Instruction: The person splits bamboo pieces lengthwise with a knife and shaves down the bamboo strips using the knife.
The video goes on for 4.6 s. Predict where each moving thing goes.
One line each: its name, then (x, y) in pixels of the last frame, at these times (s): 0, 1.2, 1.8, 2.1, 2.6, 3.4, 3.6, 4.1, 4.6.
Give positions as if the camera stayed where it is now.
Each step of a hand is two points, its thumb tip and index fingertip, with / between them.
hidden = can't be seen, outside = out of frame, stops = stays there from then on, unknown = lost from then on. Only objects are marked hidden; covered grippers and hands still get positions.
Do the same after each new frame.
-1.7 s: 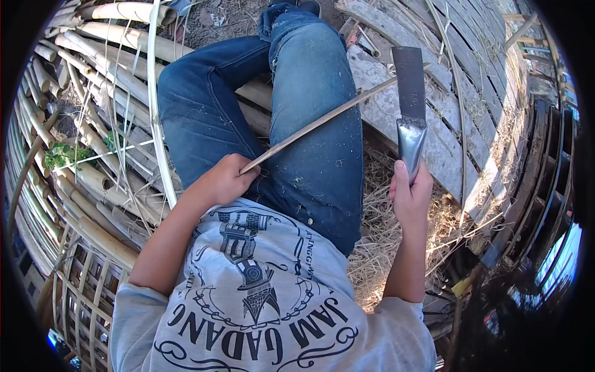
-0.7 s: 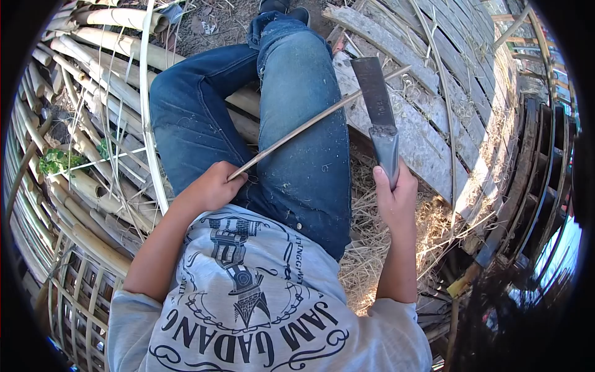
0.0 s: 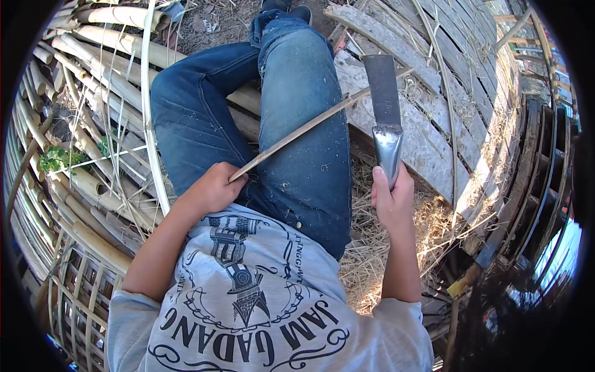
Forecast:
steel knife with metal handle: (388, 128) (359, 125) (384, 116) (387, 117) (391, 113) (377, 125) (387, 122) (363, 133) (334, 148)
flat bamboo strip: (316, 121) (326, 113) (336, 108) (338, 107) (338, 108) (334, 106) (334, 107) (333, 107) (305, 122)
left hand: (246, 177)/(239, 184) (260, 175)/(245, 187) (274, 168)/(258, 180) (277, 170)/(261, 180) (279, 172)/(262, 181) (273, 173)/(261, 180) (277, 172)/(260, 181) (278, 172)/(261, 178) (247, 195)/(247, 193)
right hand: (380, 165)/(379, 170) (354, 167)/(364, 168) (375, 157)/(375, 160) (370, 163)/(370, 162) (376, 159)/(377, 161) (357, 171)/(362, 168) (369, 164)/(370, 164) (349, 175)/(354, 178) (331, 184)/(334, 187)

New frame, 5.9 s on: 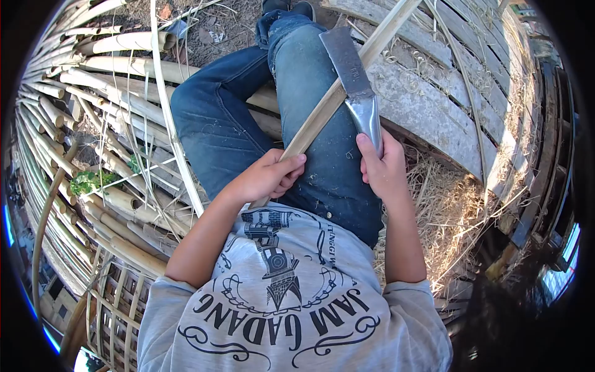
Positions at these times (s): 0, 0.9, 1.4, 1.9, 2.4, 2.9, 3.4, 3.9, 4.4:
steel knife with metal handle: (361, 98) (366, 122) (350, 121) (341, 125) (333, 132) (344, 122) (340, 115) (355, 101) (350, 113)
flat bamboo strip: (335, 96) (371, 85) (360, 91) (341, 101) (323, 110) (329, 82) (341, 86) (291, 109) (352, 75)
left hand: (305, 155)/(290, 177) (324, 133)/(312, 165) (313, 142)/(304, 170) (293, 165)/(286, 186) (270, 182)/(263, 204) (270, 150)/(263, 178) (284, 163)/(270, 178) (243, 194)/(229, 206) (281, 153)/(273, 150)
right hand: (359, 135)/(359, 141) (378, 144)/(389, 137) (367, 141)/(375, 137) (360, 146)/(370, 137) (357, 148)/(367, 136) (360, 135)/(368, 127) (359, 134)/(367, 125) (364, 121)/(368, 119) (365, 129)/(373, 123)

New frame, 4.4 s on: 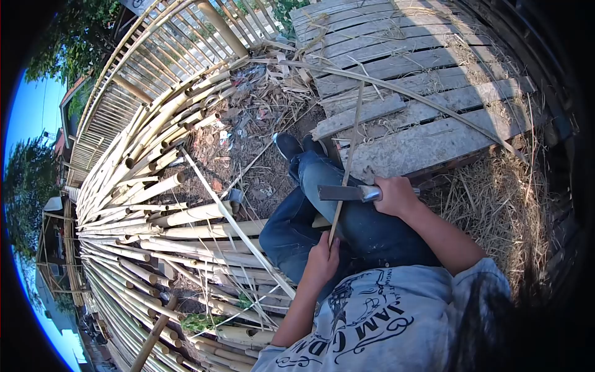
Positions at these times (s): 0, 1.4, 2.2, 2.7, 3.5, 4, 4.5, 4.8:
steel knife with metal handle: (363, 193) (377, 170) (369, 150) (400, 117) (374, 147) (379, 146) (378, 149) (380, 162)
flat bamboo strip: (347, 174) (337, 205) (330, 199) (331, 197) (330, 204) stops
left hand: (337, 238)/(334, 239) (322, 267)/(317, 279) (328, 263)/(316, 277) (328, 261)/(318, 277) (326, 263)/(321, 277) (325, 262)/(321, 275) (324, 262)/(320, 273) (324, 261)/(321, 270)
right hand: (377, 195)/(379, 189) (387, 174)/(389, 167) (381, 162)/(385, 153) (387, 133)/(387, 133) (384, 158)/(377, 176) (384, 157)/(382, 173) (383, 162)/(381, 177) (387, 177)/(391, 187)

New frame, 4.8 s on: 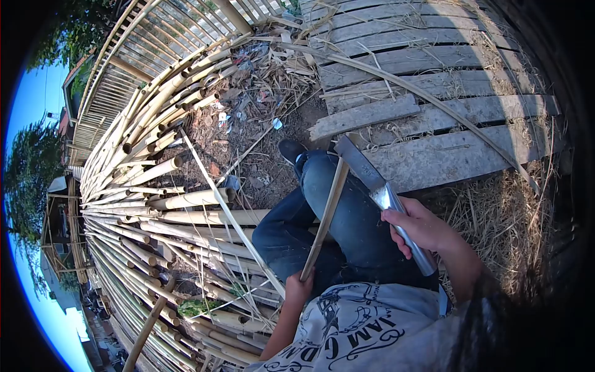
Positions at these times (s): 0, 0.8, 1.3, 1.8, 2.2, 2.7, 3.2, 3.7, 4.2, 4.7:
steel knife with metal handle: (380, 192) (379, 177) (370, 182) (376, 165) (372, 176) (375, 172) (372, 182) (370, 183) (365, 191) (361, 200)
flat bamboo strip: (329, 212) (333, 215) (338, 207) (337, 214) (335, 217) (336, 217) (334, 219) (336, 220) (341, 209) (341, 208)
right hand: (384, 213)/(388, 222) (382, 199)/(382, 205) (373, 205)/(375, 211) (380, 184)/(379, 188) (375, 195)/(377, 202) (379, 192)/(378, 192) (375, 202)/(376, 204) (373, 199)/(377, 204) (369, 209)/(375, 213) (364, 218)/(371, 223)

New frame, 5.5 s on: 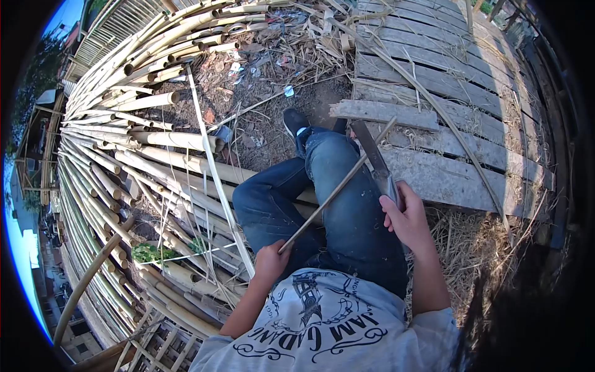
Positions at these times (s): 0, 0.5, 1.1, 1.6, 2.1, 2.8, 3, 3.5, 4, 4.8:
steel knife with metal handle: (385, 179) (403, 171) (410, 172) (412, 168) (417, 169) (416, 173) (417, 172) (412, 175) (412, 171) (400, 180)
left hand: (291, 245)/(285, 250) (292, 236)/(286, 243) stops
right hand: (382, 198)/(385, 200) (392, 189)/(399, 189) (407, 190)/(412, 189) (408, 184)/(412, 181) (408, 185)/(415, 183) (411, 188)/(411, 188) (407, 188)/(409, 187) (404, 190)/(407, 189) (398, 193)/(406, 189) (388, 199)/(396, 198)

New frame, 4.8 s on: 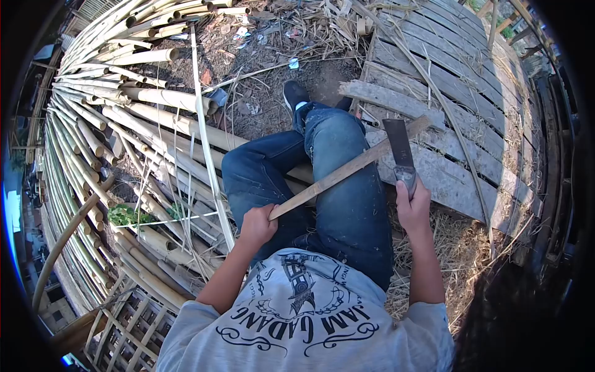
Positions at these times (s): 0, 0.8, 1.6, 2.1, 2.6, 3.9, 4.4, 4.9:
steel knife with metal handle: (405, 170) (368, 191) (378, 181) (379, 181) (379, 181) (371, 197) (372, 196) (379, 178)
flat bamboo strip: (350, 168) (348, 166) (320, 178) (298, 189) (289, 195) (308, 211) (308, 210) (299, 201)
left hand: (277, 210)/(274, 215) (279, 210)/(275, 215) (281, 251)/(269, 254) (259, 257)/(248, 260) (256, 252)/(247, 257) (259, 247)/(251, 249) (258, 248)/(252, 250) (255, 243)/(247, 244)
right hand: (391, 187)/(398, 188) (366, 202)/(380, 198) (374, 191)/(385, 191) (375, 192)/(386, 192) (375, 193)/(386, 188) (376, 202)/(383, 192) (374, 203)/(383, 193) (380, 189)/(387, 185)

